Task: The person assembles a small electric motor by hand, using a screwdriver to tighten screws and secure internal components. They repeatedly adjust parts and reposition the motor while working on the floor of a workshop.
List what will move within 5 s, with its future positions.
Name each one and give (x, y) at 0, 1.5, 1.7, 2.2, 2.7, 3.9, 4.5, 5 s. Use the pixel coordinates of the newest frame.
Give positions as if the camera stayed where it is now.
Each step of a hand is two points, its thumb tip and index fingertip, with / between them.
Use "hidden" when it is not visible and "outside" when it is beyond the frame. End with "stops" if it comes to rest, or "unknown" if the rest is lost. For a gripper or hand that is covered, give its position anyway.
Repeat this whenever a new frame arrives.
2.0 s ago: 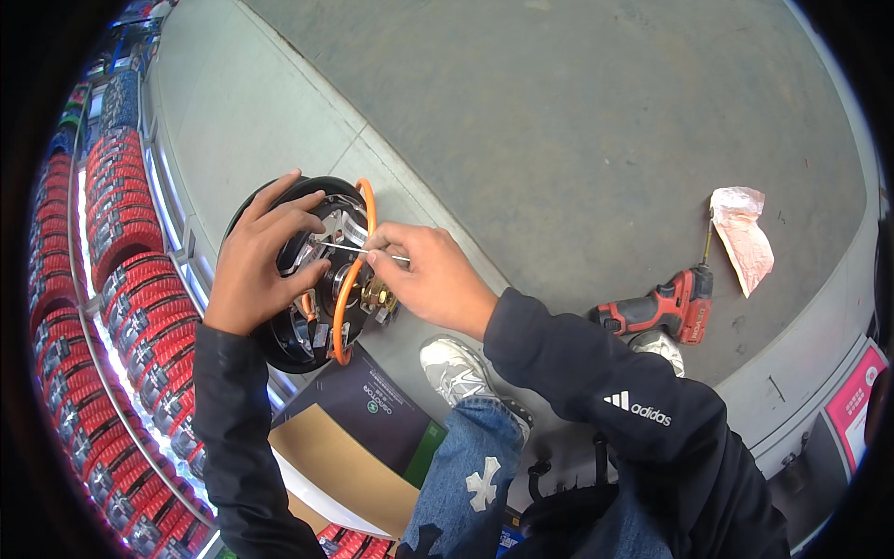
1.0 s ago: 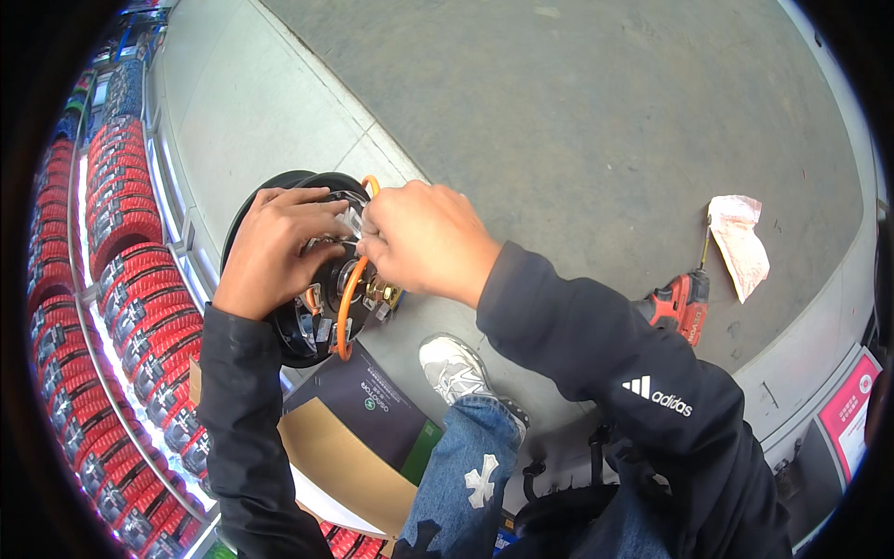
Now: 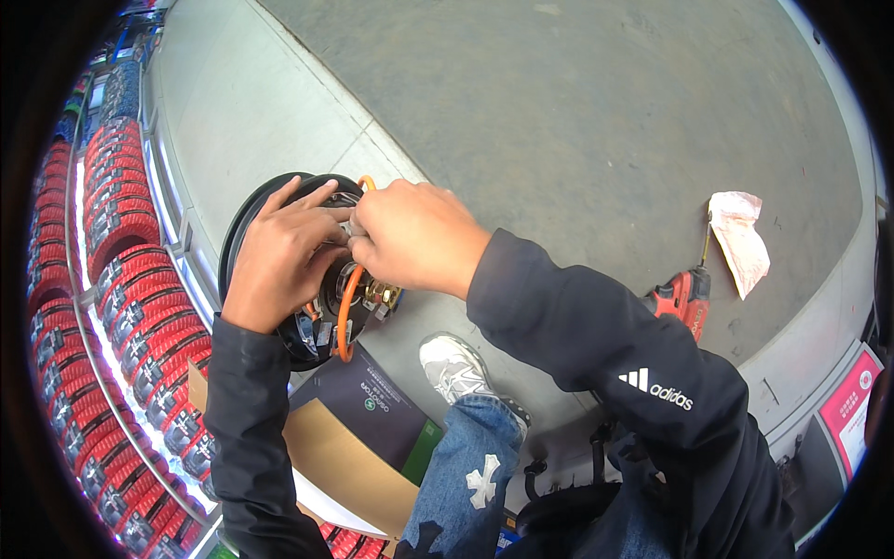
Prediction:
thin silver hex key: (345, 246) (391, 255) (374, 273) (386, 256) (388, 250) (400, 225) (398, 228) (392, 222)
left hand: (333, 252)/(339, 238) (335, 256)/(350, 238) (325, 277)/(344, 258) (347, 255)/(354, 244) (353, 253)/(357, 238) (338, 227)/(328, 213) (339, 225)/(332, 215) (343, 226)/(338, 212)
right hand: (368, 246)/(379, 242) (436, 277)/(415, 250) (437, 272)/(405, 260) (412, 276)/(426, 259) (406, 260)/(428, 265) (423, 230)/(436, 244) (421, 231)/(430, 240) (422, 216)/(424, 232)

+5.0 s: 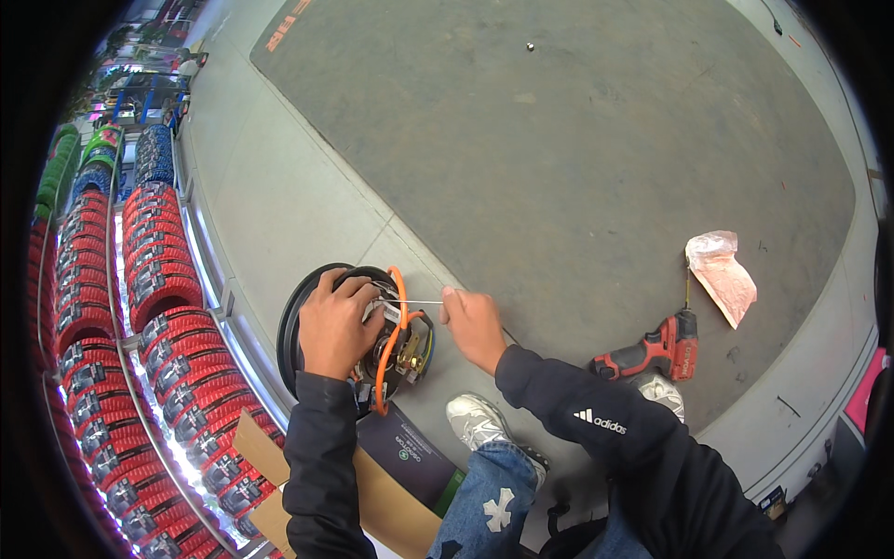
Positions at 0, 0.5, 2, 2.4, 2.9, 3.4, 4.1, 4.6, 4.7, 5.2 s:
thin silver hex key: (416, 302) (417, 302) (407, 338) (408, 335) hidden hidden hidden (418, 335) stops
black hub motor with orange cable: (349, 338) (352, 339) (351, 343) (352, 340) (368, 311) (346, 312) (352, 324) (345, 341) stops
left hand: (377, 306)/(372, 296) (379, 304)/(375, 295) (364, 343)/(378, 317) (372, 338)/(376, 328) (383, 329)/(382, 319) (382, 327)/(379, 316) (386, 332)/(385, 321) (374, 332)/(376, 323) (376, 337)/(380, 319) (366, 345)/(366, 298)
right hand: (440, 296)/(443, 309) (443, 299)/(454, 307) (431, 344)/(439, 354) (433, 343)/(444, 355) (448, 346)/(447, 343) (448, 343)/(443, 333) (447, 327)/(450, 351) (438, 338)/(449, 364) (439, 337)/(453, 366) (439, 333)/(442, 369)

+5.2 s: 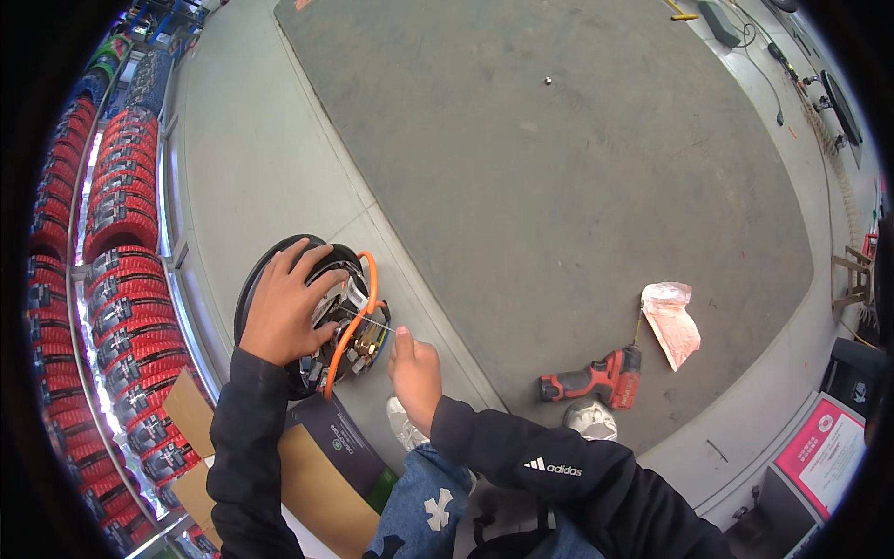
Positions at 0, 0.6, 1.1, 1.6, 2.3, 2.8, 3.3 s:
thin silver hex key: (373, 323) (414, 297) (336, 357) (314, 348) (323, 323) (324, 311) (337, 299)
left hand: (328, 325)/(339, 278) (305, 304)/(299, 282) (324, 355)/(341, 347) (302, 347)/(315, 333) (308, 346)/(305, 333) (308, 330)/(301, 314) (323, 313)/(303, 276)
right hand: (399, 327)/(396, 363) (418, 341)/(409, 357) (374, 349)/(374, 336) (344, 309)/(333, 321) (343, 293)/(342, 302) (347, 286)/(344, 295) (345, 283)/(344, 293)

